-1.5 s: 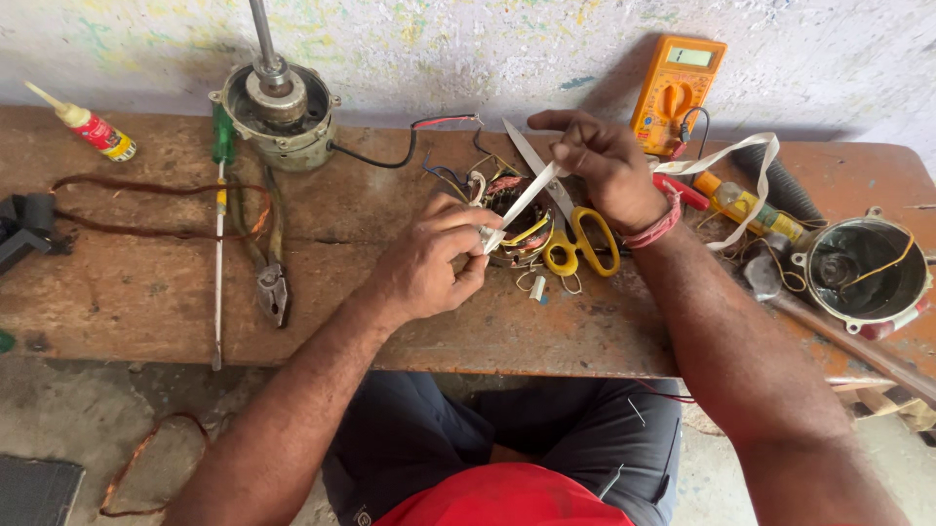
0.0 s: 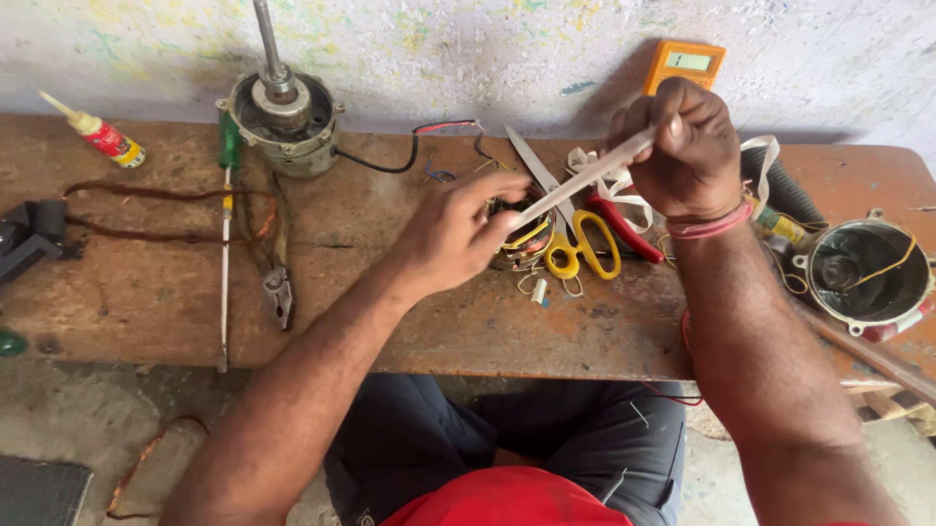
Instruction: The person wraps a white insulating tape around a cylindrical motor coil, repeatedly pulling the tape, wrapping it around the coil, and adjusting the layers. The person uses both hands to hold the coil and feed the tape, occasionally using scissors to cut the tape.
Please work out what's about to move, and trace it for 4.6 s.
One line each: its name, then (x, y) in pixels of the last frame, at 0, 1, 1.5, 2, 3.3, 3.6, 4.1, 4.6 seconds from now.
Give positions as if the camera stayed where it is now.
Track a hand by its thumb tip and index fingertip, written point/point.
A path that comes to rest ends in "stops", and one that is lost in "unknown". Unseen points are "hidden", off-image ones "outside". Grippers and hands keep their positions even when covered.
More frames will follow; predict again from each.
white cloth insulating tape: (582, 178) (551, 175) (545, 189) (547, 186) (542, 189) (545, 189) (538, 199) (566, 195)
left hand: (514, 217)/(524, 186) (487, 237)/(500, 226) (502, 241)/(494, 237) (498, 243)/(502, 232) (496, 271)/(496, 240) (495, 268)/(494, 242) (482, 263)/(485, 229) (490, 241)/(480, 234)
right hand: (668, 124)/(664, 147) (531, 190)/(542, 189) (543, 177)/(557, 179) (544, 171)/(562, 180) (550, 163)/(548, 176) (552, 161)/(551, 176) (545, 175)/(555, 180) (530, 210)/(539, 218)

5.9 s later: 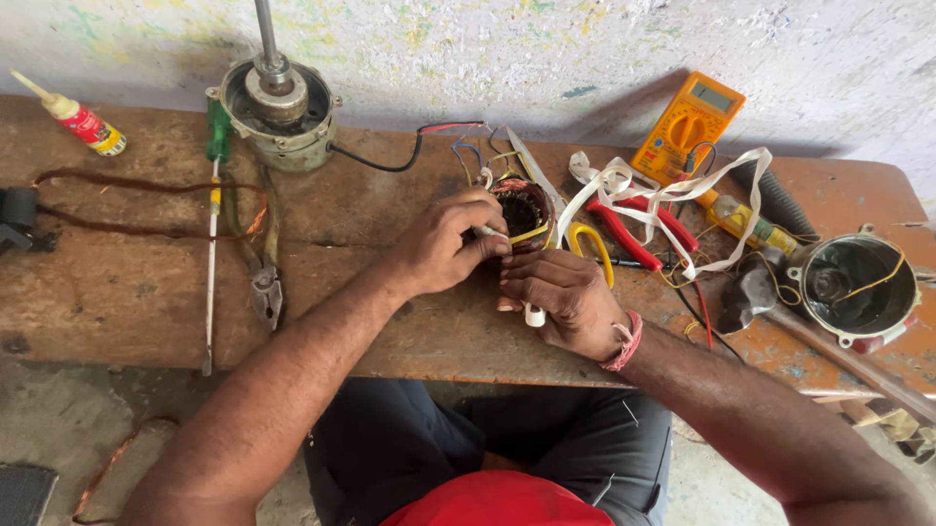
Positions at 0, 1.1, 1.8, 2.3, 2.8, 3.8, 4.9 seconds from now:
white cloth insulating tape: (607, 187) (614, 185) (621, 193) (635, 194) (615, 237) (476, 160) (453, 229)
left hand: (506, 248)/(500, 231) (489, 263)/(502, 236) (488, 295)/(509, 253) (437, 326)/(435, 317) (403, 300)/(400, 292) (223, 192)/(231, 203) (205, 108)/(237, 130)
right hand: (504, 312)/(506, 290) (500, 312)/(504, 292) (500, 317)/(488, 294) outside unknown

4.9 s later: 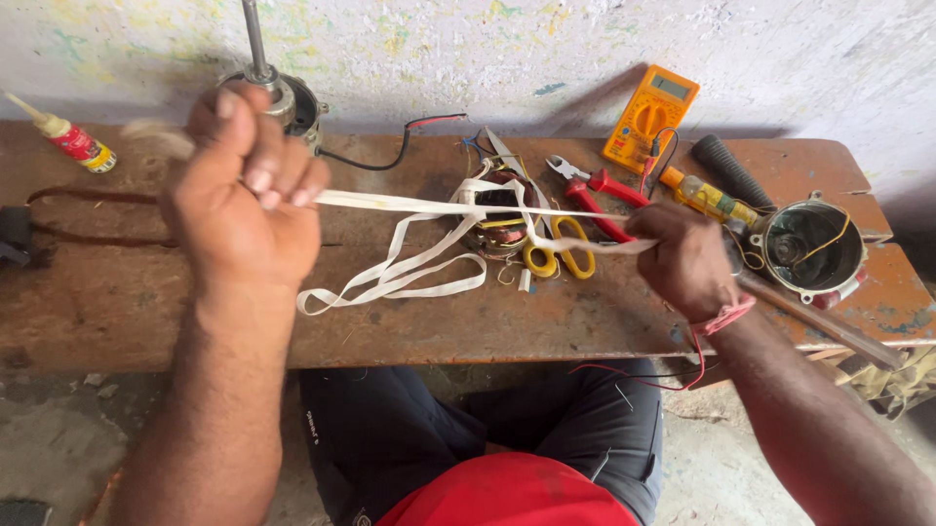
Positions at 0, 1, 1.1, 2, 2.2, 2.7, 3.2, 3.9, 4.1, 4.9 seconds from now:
white cloth insulating tape: (446, 212) (453, 241) (453, 240) (465, 260) (460, 266) (426, 281) (466, 311) (460, 288) (461, 288) (466, 298)
left hand: (225, 103)/(254, 122) (367, 175)/(405, 192) (366, 176)/(406, 194) (442, 198)/(468, 201) (428, 192)/(454, 192) (530, 236)/(549, 212) (497, 227)/(482, 254) (420, 207)/(406, 231) (421, 209)/(407, 233) (473, 267)/(445, 235)
right hand: (644, 234)/(630, 230) (542, 230)/(550, 229) (525, 260)/(518, 255) (555, 225)/(561, 201) (544, 263)/(553, 253) (517, 290)/(513, 232) (507, 281)/(515, 275) (513, 278)/(526, 286) (512, 273)/(526, 276) (479, 262)/(491, 248)

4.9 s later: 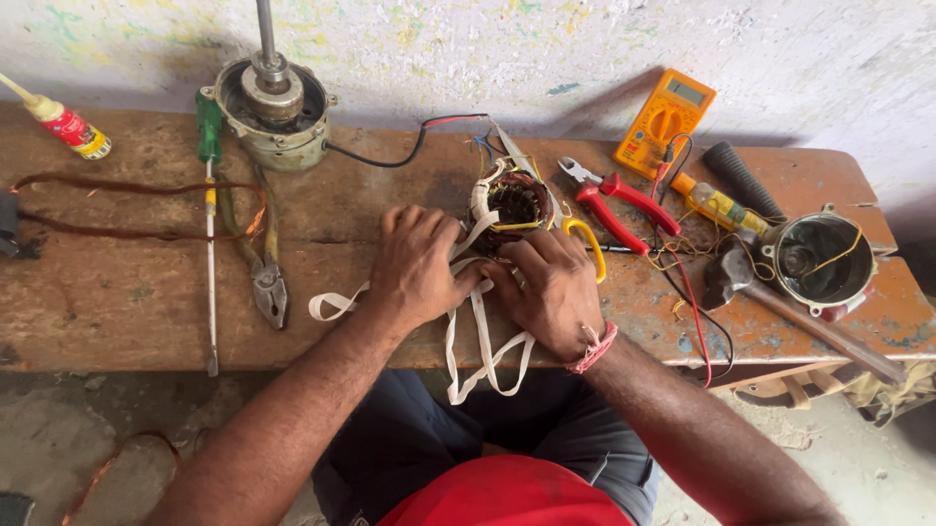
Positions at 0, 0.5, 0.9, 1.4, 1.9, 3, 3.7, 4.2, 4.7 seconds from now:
white cloth insulating tape: (475, 304) (483, 298) (479, 292) (486, 286) (492, 280) (500, 271) (495, 270) (495, 265) (496, 262)
left hand: (482, 271)/(455, 238) (485, 264)/(458, 243) (484, 261)/(457, 245) (485, 260)/(461, 243) (463, 252)/(462, 240) (469, 265)/(473, 249) (466, 260)/(469, 252) (463, 260)/(467, 251) (471, 252)/(482, 239)
right hand: (491, 269)/(505, 254) (539, 212)/(524, 192) (518, 210)/(509, 218) (515, 215)/(512, 220) (558, 169)/(564, 168) (624, 99)/(623, 96) (528, 218)/(511, 224) (528, 224)/(510, 203) (538, 191)/(535, 195)

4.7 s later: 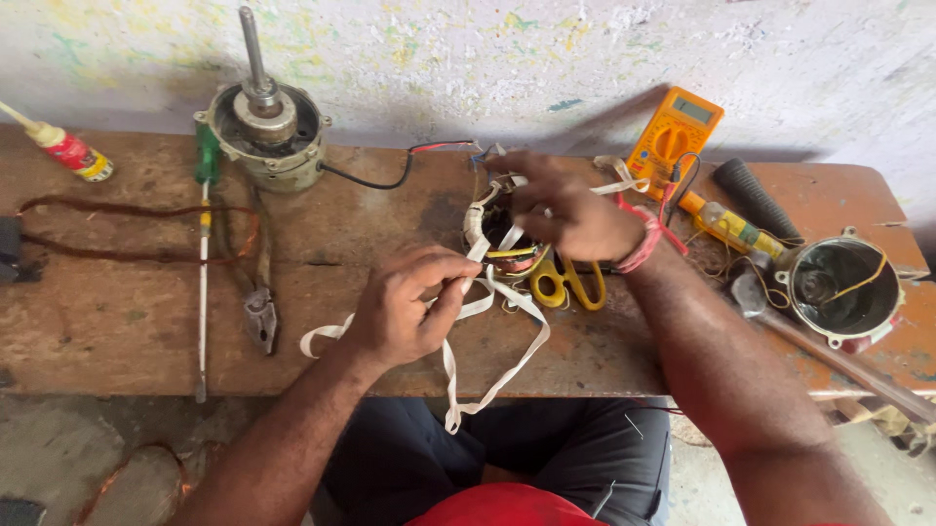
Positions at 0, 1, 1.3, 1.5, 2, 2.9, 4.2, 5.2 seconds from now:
white cloth insulating tape: (490, 289) (510, 245) (509, 247) (508, 242) (570, 203) (601, 178) (610, 177) (590, 185)
left hand: (461, 282)/(472, 269) (469, 306)/(487, 293) (472, 303)/(491, 296) (474, 303)/(489, 296) (484, 307)/(495, 298) (486, 305)/(498, 299) (492, 298)/(500, 288) (459, 266)/(484, 242)
right hand: (537, 213)/(534, 217) (654, 88)/(657, 87) (533, 228)/(529, 224) (541, 213)/(537, 207) (536, 223)/(538, 202) (552, 199)/(551, 193) (536, 258)/(520, 227) (528, 221)/(532, 227)

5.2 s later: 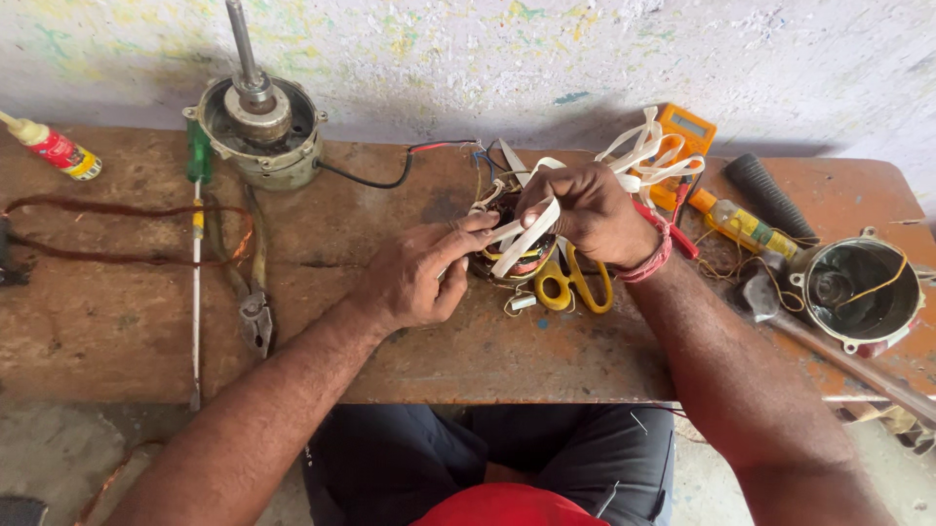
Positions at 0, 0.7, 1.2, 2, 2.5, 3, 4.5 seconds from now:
left hand: (457, 267)/(483, 242) (468, 263)/(479, 246) (480, 256)/(486, 239) (479, 256)/(493, 243) (485, 257)/(490, 245) (487, 258)/(489, 244) (485, 267)/(490, 241)
right hand: (529, 220)/(533, 226) (531, 226)/(537, 229) (515, 239)/(514, 239) (487, 319)/(481, 299) (501, 333)/(475, 320) (531, 237)/(505, 224) (550, 176)/(560, 182)

